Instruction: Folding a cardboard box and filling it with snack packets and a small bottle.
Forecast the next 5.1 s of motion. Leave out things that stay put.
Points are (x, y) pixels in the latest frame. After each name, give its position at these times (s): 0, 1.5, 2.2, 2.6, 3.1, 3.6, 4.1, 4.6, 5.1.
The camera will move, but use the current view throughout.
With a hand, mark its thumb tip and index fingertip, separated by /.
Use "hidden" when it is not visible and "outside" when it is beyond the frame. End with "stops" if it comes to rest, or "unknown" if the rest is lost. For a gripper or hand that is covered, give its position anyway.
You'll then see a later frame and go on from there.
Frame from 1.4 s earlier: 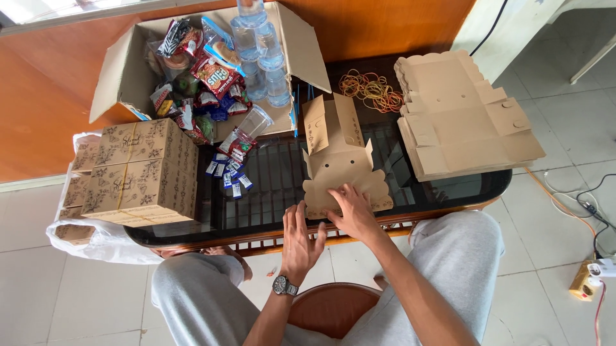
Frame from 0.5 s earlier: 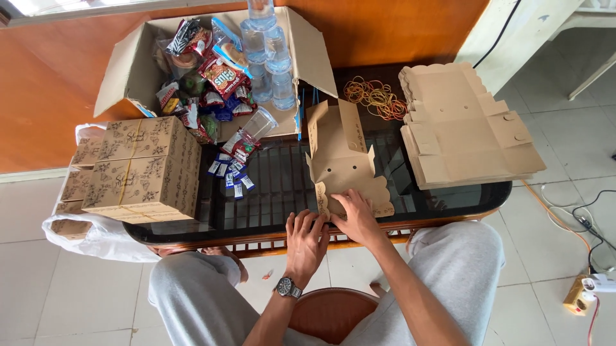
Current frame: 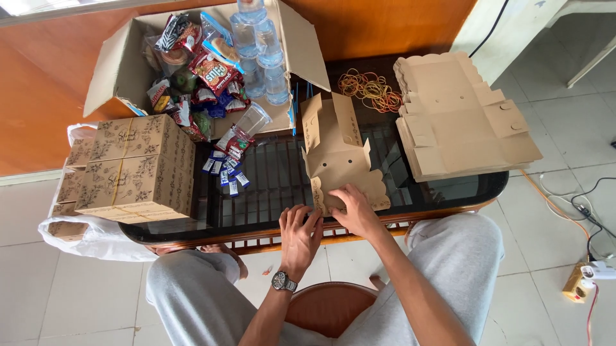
brown cardboard snack box with scalloped lid: (338, 160) (336, 161) (373, 217) (400, 220) (383, 179) (352, 170) (340, 166) (341, 164) (339, 160)
left hand: (321, 219)/(321, 213) (324, 221)/(321, 212) (302, 217)/(310, 197) (328, 232)/(324, 221) (334, 232)/(331, 223) (350, 242)/(342, 246) (348, 243)/(353, 224) (315, 233)/(310, 215) (321, 232)/(316, 201)
right hand: (332, 209)/(328, 194) (352, 218)/(350, 215) (432, 266)/(433, 268) (495, 226)/(479, 227) (446, 138)/(441, 134) (396, 202)/(401, 202) (355, 207)/(364, 187) (352, 210)/(362, 182) (361, 204)/(361, 203)

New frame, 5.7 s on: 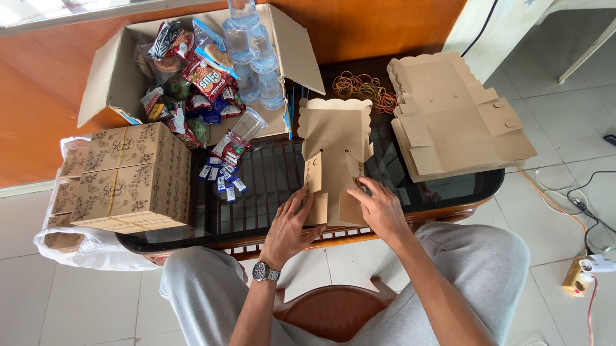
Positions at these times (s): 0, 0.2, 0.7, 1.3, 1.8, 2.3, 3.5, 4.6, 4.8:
left hand: (324, 228)/(314, 198) (324, 227)/(310, 194) (327, 224)/(314, 189) (325, 224)/(306, 190) (326, 215)/(310, 194) (315, 199)/(305, 202) (311, 197)/(316, 185) (312, 197)/(311, 192) (308, 204)/(305, 190)
right hand: (364, 196)/(352, 196) (358, 197)/(349, 189) (353, 201)/(356, 184) (357, 223)/(371, 180) (358, 224)/(369, 183) (363, 195)/(369, 196) (350, 179)/(356, 180) (319, 199)/(321, 200) (322, 201)/(324, 202)

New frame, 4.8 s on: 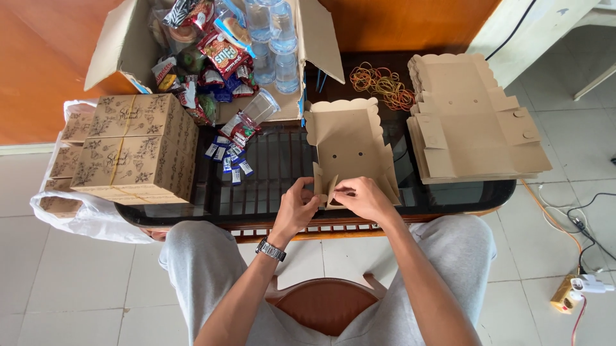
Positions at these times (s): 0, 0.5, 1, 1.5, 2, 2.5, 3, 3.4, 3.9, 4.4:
left hand: (316, 197)/(314, 182) (324, 196)/(316, 184) (324, 195)/(320, 191) (325, 195)/(321, 192) (332, 199)/(320, 187) (329, 201)/(330, 186) (328, 199)/(327, 188) (328, 199)/(328, 190) (328, 201)/(327, 190) (327, 201)/(326, 184)

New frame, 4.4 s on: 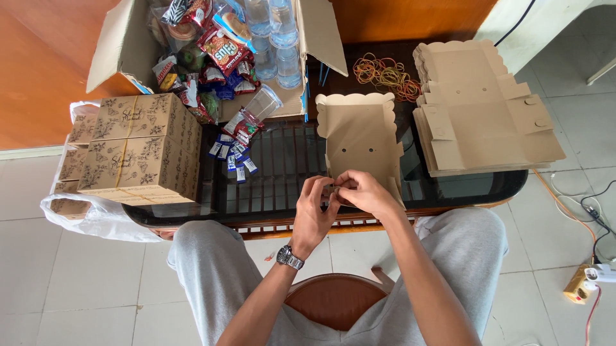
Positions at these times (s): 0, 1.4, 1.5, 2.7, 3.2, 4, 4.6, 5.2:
left hand: (333, 197)/(332, 180) (335, 196)/(334, 192) (333, 195)/(334, 192) (338, 194)/(334, 193) (370, 204)/(367, 205) (397, 201)/(399, 182) (399, 199)/(395, 185) (401, 198)/(395, 188)
right hand: (342, 193)/(334, 185) (340, 196)/(335, 188) (339, 196)/(335, 188) (336, 201)/(333, 194) (397, 172)/(401, 169) (412, 186)/(410, 195) (401, 190)/(398, 193) (401, 191)/(398, 193)

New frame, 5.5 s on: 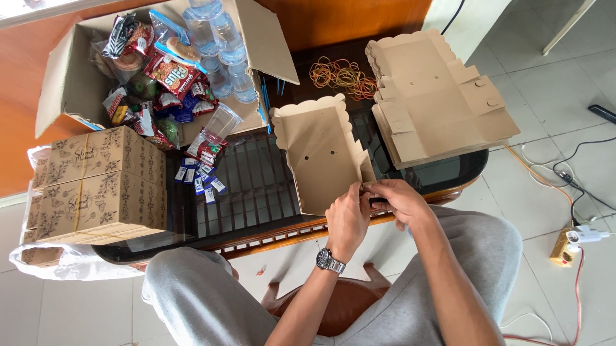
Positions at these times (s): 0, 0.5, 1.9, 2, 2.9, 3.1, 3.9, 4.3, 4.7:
left hand: (366, 196)/(361, 187) (365, 196)/(360, 188) (359, 190)/(362, 188) (361, 189)/(362, 184) (360, 188)/(359, 188) (362, 189)/(361, 188) (353, 184)/(353, 175) (289, 187)/(280, 171) (284, 191)/(275, 164)
right hand: (366, 188)/(367, 192) (365, 188)/(367, 188) (366, 185)/(365, 190) (365, 184)/(367, 190) (370, 183)/(370, 190) (368, 184)/(366, 190) (358, 175)/(363, 175) (350, 176)/(357, 153) (346, 173)/(360, 156)

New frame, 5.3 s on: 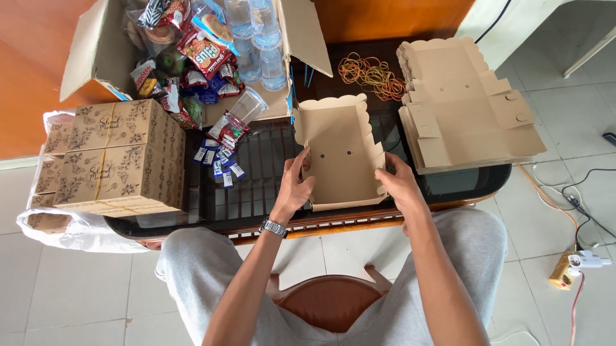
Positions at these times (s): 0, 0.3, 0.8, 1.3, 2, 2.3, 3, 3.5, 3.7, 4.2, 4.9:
brown cardboard snack box with scalloped lid: (337, 154) (337, 155) (338, 154) (340, 156) (339, 161) (343, 163) (370, 174) (364, 163) (358, 159) stops
left hand: (309, 183)/(310, 151) (310, 182)/(313, 148) (312, 183)/(317, 164) (314, 177)/(302, 148) (322, 174)/(304, 151) (306, 175)/(303, 157) (339, 192)/(338, 179) (335, 189)/(329, 181) (329, 181)/(327, 172) (326, 183)/(327, 176) (321, 175)/(325, 178)
right hand: (375, 175)/(380, 153) (379, 179)/(375, 157) (370, 179)/(362, 158) (372, 174)/(374, 149) (362, 164)/(371, 167) (374, 169)/(375, 166) (333, 179)/(334, 190) (334, 171)/(331, 173) stops

